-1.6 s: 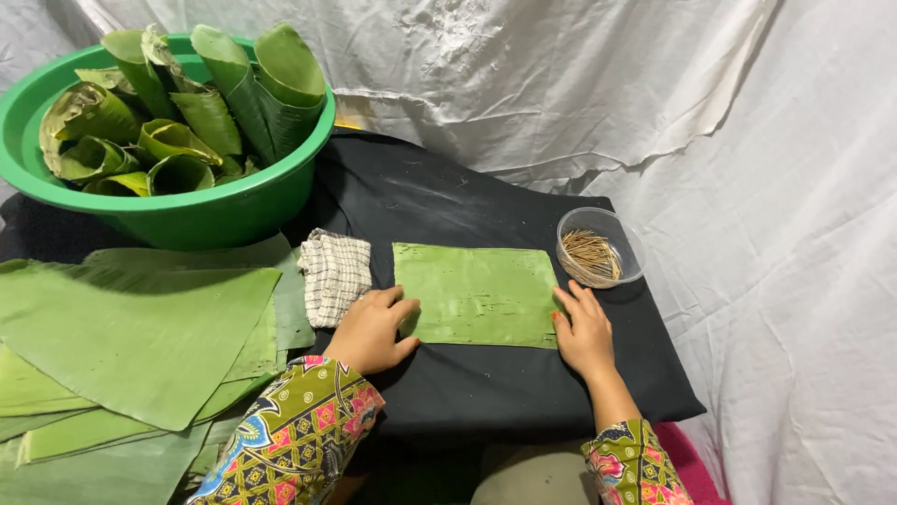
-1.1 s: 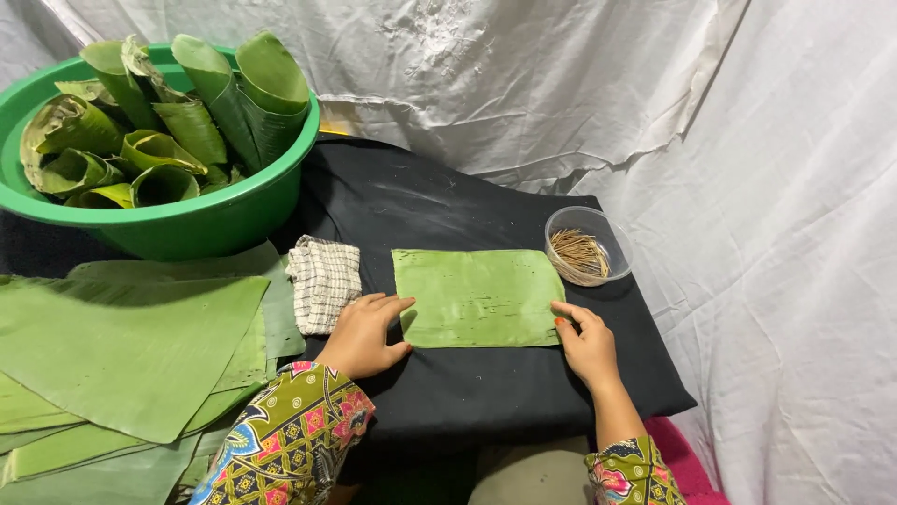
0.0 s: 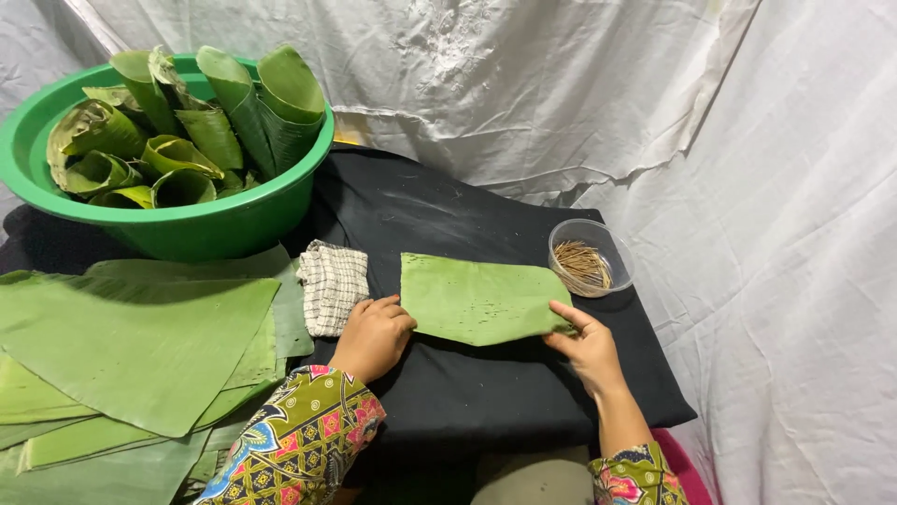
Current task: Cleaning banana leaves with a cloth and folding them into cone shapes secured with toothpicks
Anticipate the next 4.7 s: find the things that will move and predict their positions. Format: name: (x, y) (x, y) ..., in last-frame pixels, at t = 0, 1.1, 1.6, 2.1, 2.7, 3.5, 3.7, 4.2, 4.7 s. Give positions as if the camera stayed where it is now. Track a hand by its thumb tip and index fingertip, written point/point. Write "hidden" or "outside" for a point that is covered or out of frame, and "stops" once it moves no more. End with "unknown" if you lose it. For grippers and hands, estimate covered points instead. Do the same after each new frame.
rectangular banana leaf piece: (482, 300) (466, 302) (460, 303) (465, 296) (466, 293) (457, 293) (457, 293) (487, 292) (448, 287)
white checkered cloth: (332, 288) (332, 288) (332, 288) (332, 288) (332, 288) (342, 274) (350, 270) (467, 287) (502, 282)
left hand: (410, 332)/(410, 329) (395, 269)/(395, 268) (400, 295)/(383, 252) (402, 314)/(400, 280) (392, 308)/(396, 287) (351, 297)/(338, 256) (345, 288)/(341, 247) (466, 309)/(449, 275) (525, 317)/(513, 286)
right hand: (543, 340)/(552, 304) (533, 258)/(538, 241) (531, 293)/(538, 265) (536, 285)/(535, 268) (535, 303)/(527, 286) (537, 303)/(524, 290) stops

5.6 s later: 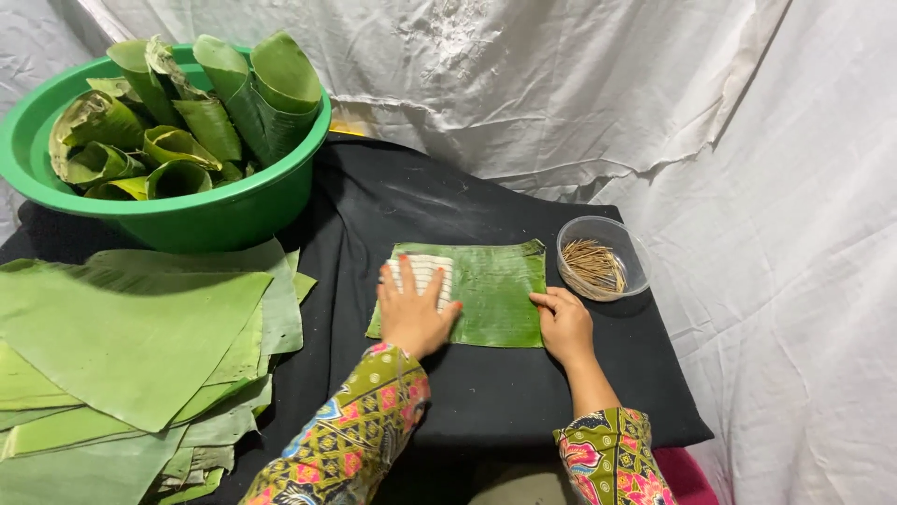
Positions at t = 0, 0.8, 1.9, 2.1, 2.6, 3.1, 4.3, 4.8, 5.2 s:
rectangular banana leaf piece: (465, 295) (474, 294) (490, 293) (475, 292) (473, 294) (495, 292) (469, 292) (472, 290) (479, 290)
white checkered cloth: (422, 285) (436, 282) (456, 271) (437, 269) (432, 279) (461, 291) (435, 298) (429, 308) (436, 295)
left hand: (459, 303)/(439, 275) (470, 303)/(455, 273) (486, 290)/(471, 259) (467, 288)/(452, 258) (472, 294)/(448, 268) (493, 317)/(476, 279) (455, 302)/(436, 269) (382, 325)/(379, 293) (383, 324)/(382, 295)
right hand: (544, 309)/(530, 297) (545, 308)/(531, 296) (545, 307)/(534, 287) (545, 307)/(533, 288) (546, 308)/(534, 289) (547, 309)/(534, 290) (536, 309)/(529, 290) (448, 310)/(446, 290) (416, 307)/(431, 273)

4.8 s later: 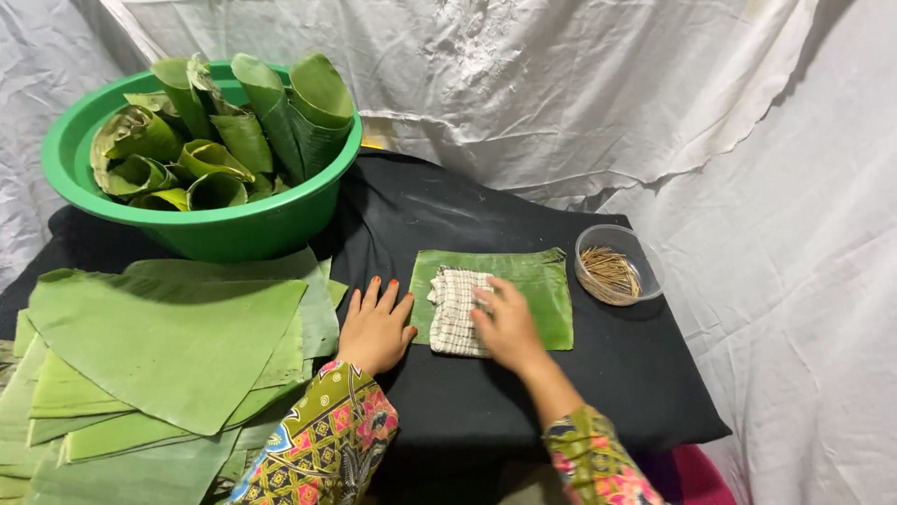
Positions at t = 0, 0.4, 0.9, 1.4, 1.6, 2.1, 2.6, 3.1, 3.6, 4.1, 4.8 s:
rectangular banana leaf piece: (495, 295) (501, 294) (490, 298) (513, 297) (513, 297) (487, 297) (503, 296) (485, 296) (475, 296) (505, 298) (471, 297)
white checkered cloth: (460, 311) (462, 297) (536, 292) (467, 282) (467, 279) (526, 280) (450, 274) (516, 280) (504, 277) (447, 277) (497, 276)
right hand: (475, 314)/(473, 295) (444, 311)/(457, 278) (516, 304)/(532, 278) (445, 297)/(457, 268) (444, 299)/(453, 267) (508, 293)/(520, 266) (434, 295)/(444, 265) (506, 296)/(517, 268) (486, 293)/(498, 267) (434, 297)/(444, 265) (481, 287)/(501, 263)

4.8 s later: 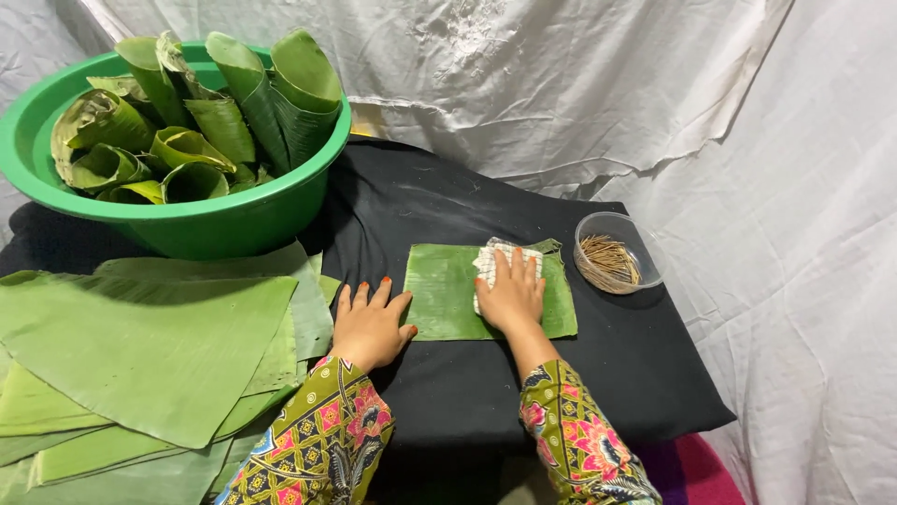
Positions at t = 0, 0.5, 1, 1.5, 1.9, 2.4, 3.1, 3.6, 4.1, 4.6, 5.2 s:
rectangular banana leaf piece: (471, 292) (504, 291) (498, 293) (491, 295) (491, 295) (491, 295) (494, 290) (508, 295) (495, 311) (471, 320) (472, 313)
white checkered cloth: (505, 274) (448, 282) (530, 293) (608, 329) (638, 337) (650, 347) stops
right hand: (480, 281)/(499, 255) (430, 303)/(438, 266) (519, 310)/(520, 277) (608, 346)/(598, 315) (633, 354)/(630, 322) (578, 343)/(575, 322) (578, 323)/(570, 318) (619, 298)/(610, 296) (582, 262)/(585, 253) (533, 274)/(525, 263) (564, 260)/(560, 247)

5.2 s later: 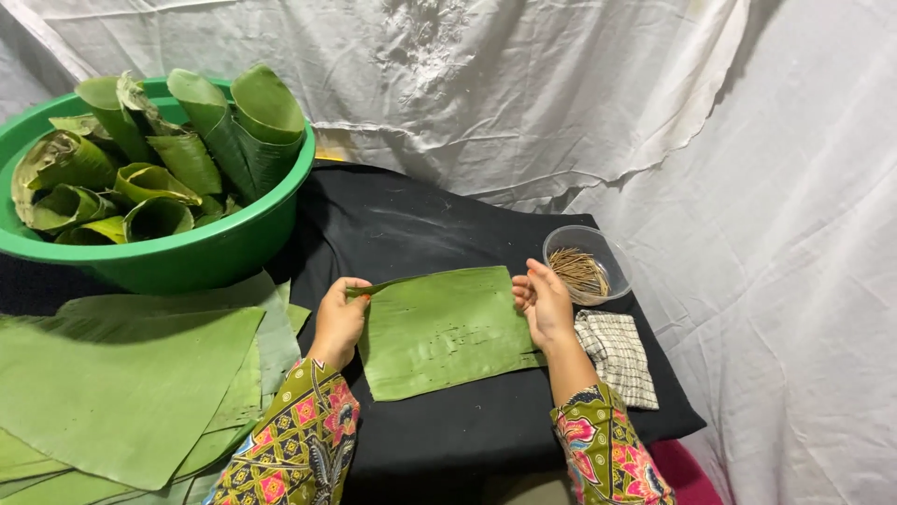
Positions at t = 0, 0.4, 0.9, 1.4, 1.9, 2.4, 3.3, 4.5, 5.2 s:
rectangular banana leaf piece: (446, 331) (445, 328) (445, 335) (440, 315) (440, 313) (442, 311) (454, 309) (452, 297) (459, 310)
left hand: (367, 300)/(373, 287) (372, 290)/(373, 276) (373, 303)/(374, 300) (366, 294)/(368, 294) (372, 290)/(370, 287) (386, 314)/(354, 277) (390, 297)/(390, 292) (445, 337)/(432, 280) (449, 350)/(442, 318)
right hand: (534, 274)/(530, 261) (533, 276)/(517, 277) (507, 285)/(516, 284) (488, 294)/(493, 271) (473, 296)/(475, 277) (467, 307)/(471, 280) (491, 296)/(465, 298) (477, 302)/(500, 254) (478, 305)/(498, 250)

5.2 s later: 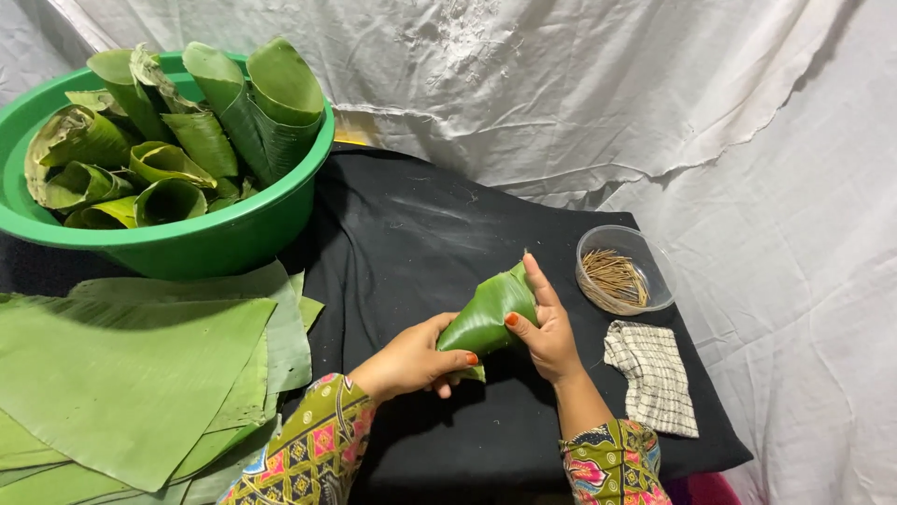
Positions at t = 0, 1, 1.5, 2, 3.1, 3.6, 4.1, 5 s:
rectangular banana leaf piece: (486, 317) (485, 323) (487, 318) (497, 314) (580, 235) (578, 240) (595, 238) (569, 234)
left hand: (473, 361)/(467, 323) (463, 384)/(472, 352) (466, 358)/(457, 295) (462, 339)/(472, 308) (568, 253)/(552, 252) (576, 266)/(560, 275) (595, 270)/(576, 277) (572, 260)/(553, 261)
right hand: (508, 313)/(533, 253) (503, 315)/(518, 262) (507, 309)/(522, 259) (519, 306)/(537, 261) (643, 274)/(629, 270) (623, 292)/(626, 294) (620, 294)/(626, 293) (624, 256)/(617, 253)

